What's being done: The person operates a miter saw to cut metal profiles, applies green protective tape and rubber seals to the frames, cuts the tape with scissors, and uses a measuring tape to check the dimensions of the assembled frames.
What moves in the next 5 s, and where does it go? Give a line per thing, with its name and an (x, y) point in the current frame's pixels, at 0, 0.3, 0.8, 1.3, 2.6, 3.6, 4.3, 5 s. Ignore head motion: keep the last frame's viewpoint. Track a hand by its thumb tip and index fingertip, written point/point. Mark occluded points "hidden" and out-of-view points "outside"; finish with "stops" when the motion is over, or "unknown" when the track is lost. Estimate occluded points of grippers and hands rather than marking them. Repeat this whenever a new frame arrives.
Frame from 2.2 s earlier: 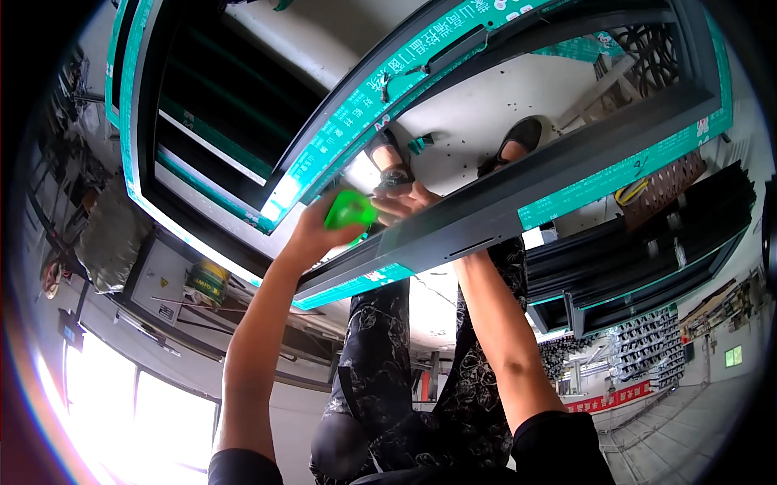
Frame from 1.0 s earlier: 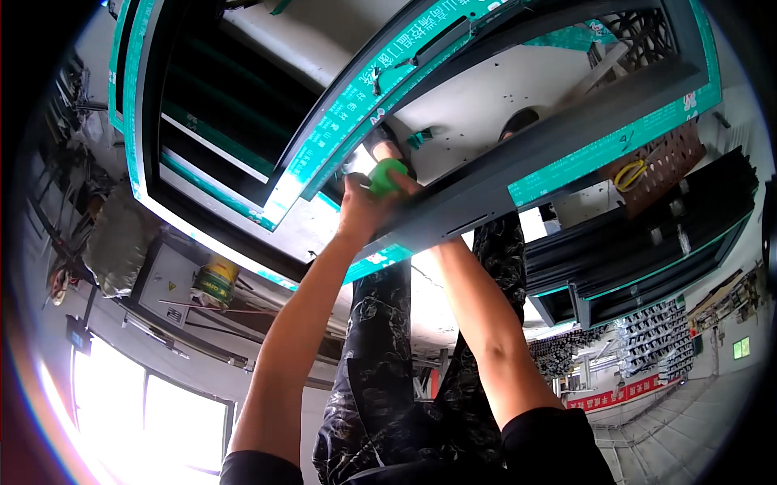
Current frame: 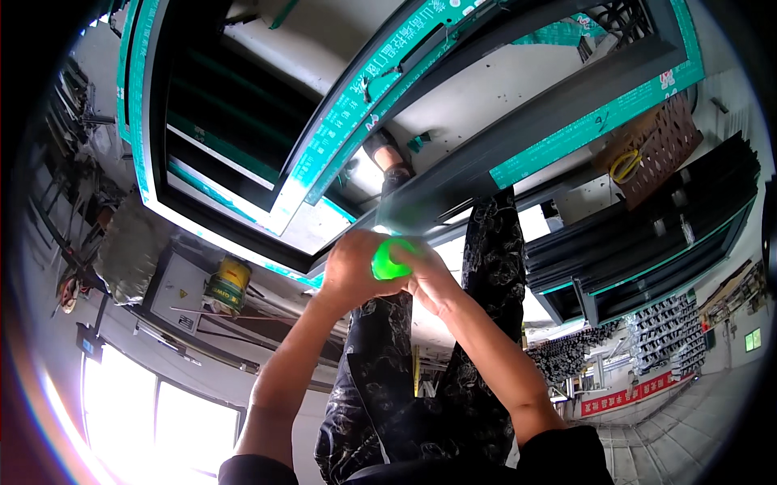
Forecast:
green tape roll: (392, 259) (437, 278) (427, 275) (440, 369) (663, 270) (571, 202) (441, 150) (467, 204)
black window frame with green film: (435, 196) (434, 198) (444, 215) (470, 316) (497, 283) (294, 105) hidden hidden
left hand: (401, 280)/(390, 243) (395, 248)/(371, 190) (409, 260)/(386, 201) (421, 341)/(376, 256) (434, 276)/(387, 246) (195, 103)/(160, 84) unknown
right hand: (398, 247)/(388, 241) (432, 264)/(426, 261) (436, 253)/(428, 254) (450, 376)/(436, 334) (664, 273)/(680, 217) (560, 191)/(576, 176) (457, 128)/(455, 120) (464, 193)/(468, 164)

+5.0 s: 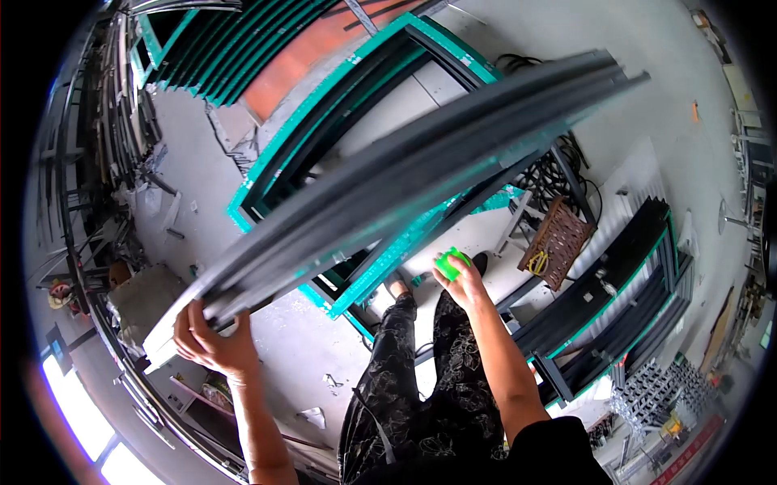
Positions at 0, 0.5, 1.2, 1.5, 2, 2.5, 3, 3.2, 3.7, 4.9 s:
green tape roll: (452, 263) (428, 402) (452, 426) (458, 429) (461, 434) (470, 416) (463, 414) (473, 418) (465, 404) hidden
black window frame with green film: (388, 194) (381, 414) (514, 464) (546, 465) (546, 465) (546, 465) (495, 403) (494, 401) (470, 385) (441, 356)
left hand: (230, 307)/(194, 297) (337, 389)/(290, 359) (415, 431)/(410, 414) (442, 436)/(444, 429) (447, 435)/(449, 429) (417, 394)/(417, 389) (356, 366)/(347, 370) (356, 368)/(344, 373) (339, 353)/(337, 346) (351, 343)/(344, 335)
right hand: (451, 258)/(451, 252) (465, 383)/(424, 377) (469, 418)/(456, 403) (475, 424)/(462, 407) (483, 429)/(466, 413) (484, 415)/(468, 400) (474, 414)/(456, 399) (488, 415)/(466, 400) (486, 402)/(455, 383) (415, 312)/(399, 311)

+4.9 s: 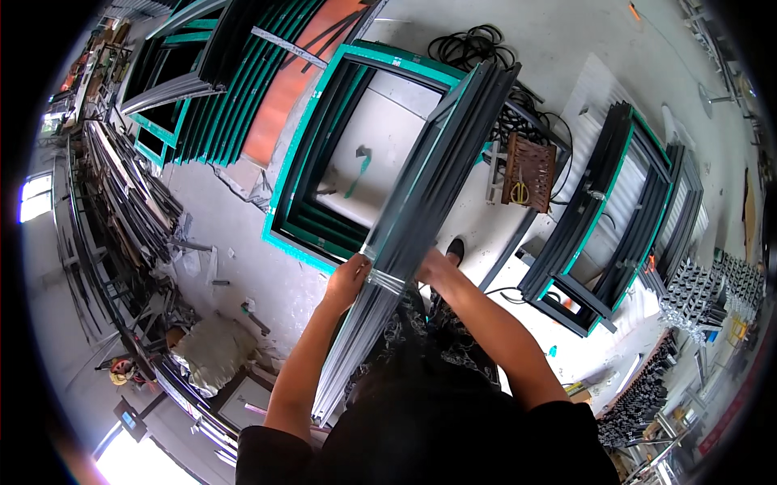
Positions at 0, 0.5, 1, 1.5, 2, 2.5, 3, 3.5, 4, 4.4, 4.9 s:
green tape roll: hidden (365, 252) (371, 255) (335, 286) (434, 315) (393, 244) (394, 298) (388, 250) (366, 292) (412, 324) (410, 316)
black window frame with green film: (407, 230) (408, 241) (408, 241) (424, 242) (420, 237) (420, 237) (420, 237) (420, 237) (420, 237) (420, 237) (430, 222)
left hand: (369, 266)/(364, 264) (375, 253)/(347, 229) (386, 258)/(362, 243) (351, 302)/(341, 268) (442, 327)/(424, 296) (400, 252)/(383, 231) (407, 315)/(387, 281) (387, 260)/(385, 237) (380, 309)/(364, 274) (401, 338)/(407, 298) (405, 288)/(369, 240)
right hand: (408, 234)/(399, 239) (382, 256)/(368, 247) (448, 274)/(449, 263) (390, 299)/(387, 287) (454, 306)/(435, 314) (408, 240)/(400, 246) (419, 291)/(394, 306) (406, 240)/(398, 245) (432, 289)/(421, 298) (408, 317)/(403, 304) (402, 305)/(398, 304)

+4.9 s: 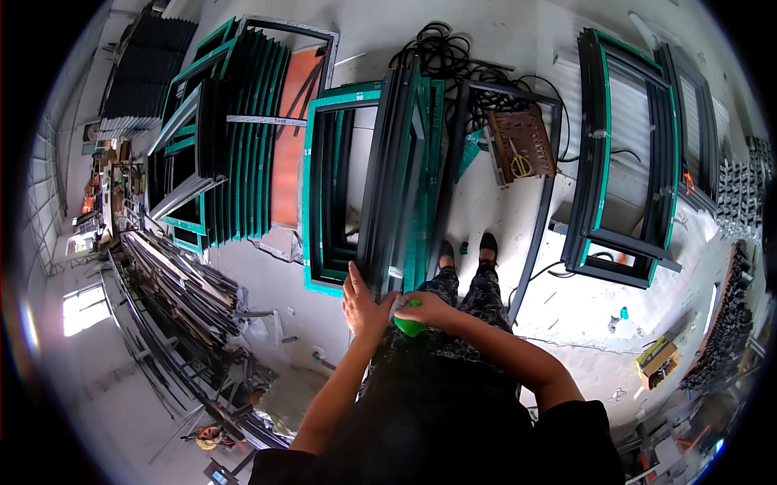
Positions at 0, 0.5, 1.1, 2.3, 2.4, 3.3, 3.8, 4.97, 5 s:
green tape roll: (410, 319) (402, 347) (457, 324) (470, 295) (452, 290) (479, 203) (721, 226) (597, 179) (591, 178)
black window frame with green film: (386, 230) (383, 229) (359, 220) (347, 234) (383, 225) (446, 239) (677, 143) (647, 152) (644, 149)
left hand: (397, 295)/(349, 262) (386, 290)/(347, 265) (355, 293)/(328, 265) (323, 319)/(321, 315) (342, 315)/(347, 319) (366, 328)/(363, 323) (627, 79)/(596, 87) (618, 108)/(619, 102) (614, 108)/(617, 100)
right hand: (396, 311)/(398, 311) (386, 346)/(386, 340) (438, 312)/(436, 316) (453, 284)/(448, 279) (435, 279)/(431, 269) (469, 225)/(464, 219) (721, 209)/(703, 186) (602, 167)/(608, 172) (599, 168)/(605, 173)

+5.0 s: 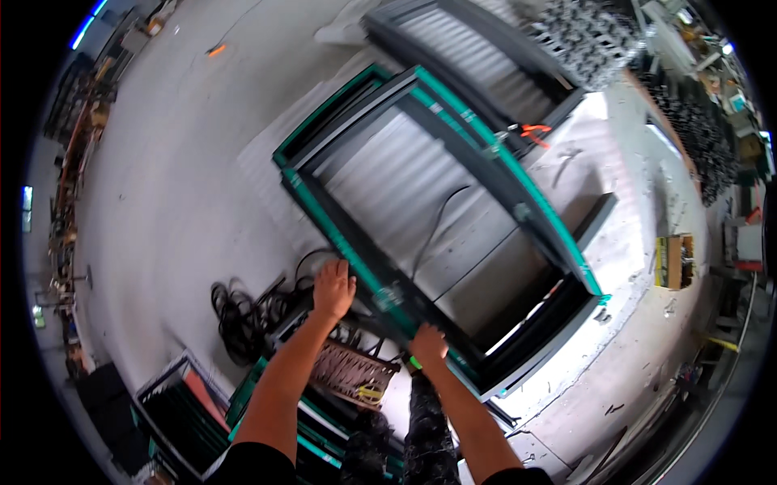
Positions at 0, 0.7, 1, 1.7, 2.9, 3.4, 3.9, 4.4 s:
green tape roll: (415, 361) (438, 352) (434, 356) (438, 343) (349, 404) (334, 395) stops
black window frame with green film: (439, 230) (412, 246) (392, 258) (399, 252) (356, 363) stops
black window frame with green film: (291, 424) (291, 424) (291, 424) (291, 424) (291, 424) (321, 464) (313, 458) (322, 460)
yellow-handled scissors: (365, 392) (365, 392) (365, 392) (365, 392) (365, 392) (365, 392) (369, 384) (359, 450)
left hand: (351, 278)/(345, 264) (374, 474)/(378, 474) (399, 468)/(404, 469) (402, 468)/(408, 467) outside (369, 469)/(359, 470) (370, 468)/(361, 470) (369, 473)/(361, 476)
right hand: (413, 340)/(426, 330) (430, 343)/(444, 324) (432, 344)/(439, 327) (438, 333)/(446, 315) (354, 382)/(356, 373) (378, 388)/(367, 381) (380, 384)/(369, 369) (372, 452)/(362, 442)

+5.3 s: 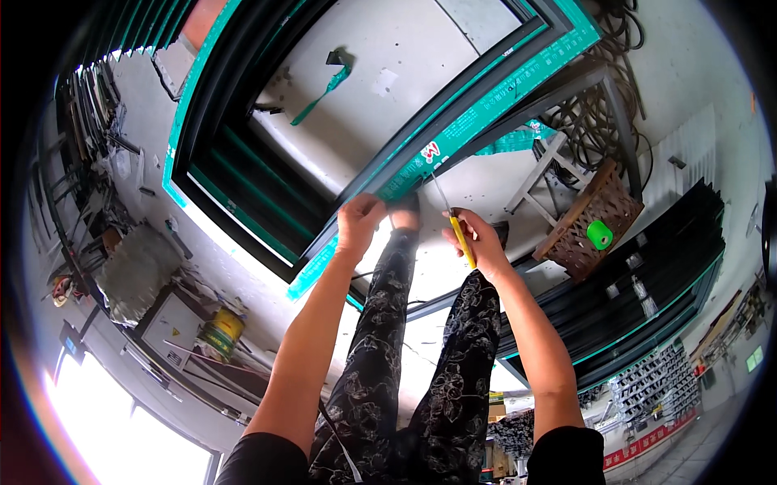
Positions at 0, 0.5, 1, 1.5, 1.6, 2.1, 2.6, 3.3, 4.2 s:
yellow-handled scissors: (454, 223) (422, 230) (420, 229) (415, 100) (408, 105) stops
left hand: (382, 204)/(382, 208) (382, 210)/(380, 215) (399, 220)/(381, 217) (396, 202)/(384, 207) (392, 201)/(380, 206) (374, 217)/(360, 218) (378, 172)/(373, 166) (385, 201)/(385, 190) (405, 207)/(386, 196)
right hand: (445, 234)/(444, 216) (419, 238)/(410, 234) (420, 240)/(413, 232) (428, 113)/(421, 85) (419, 118)/(410, 92) stops

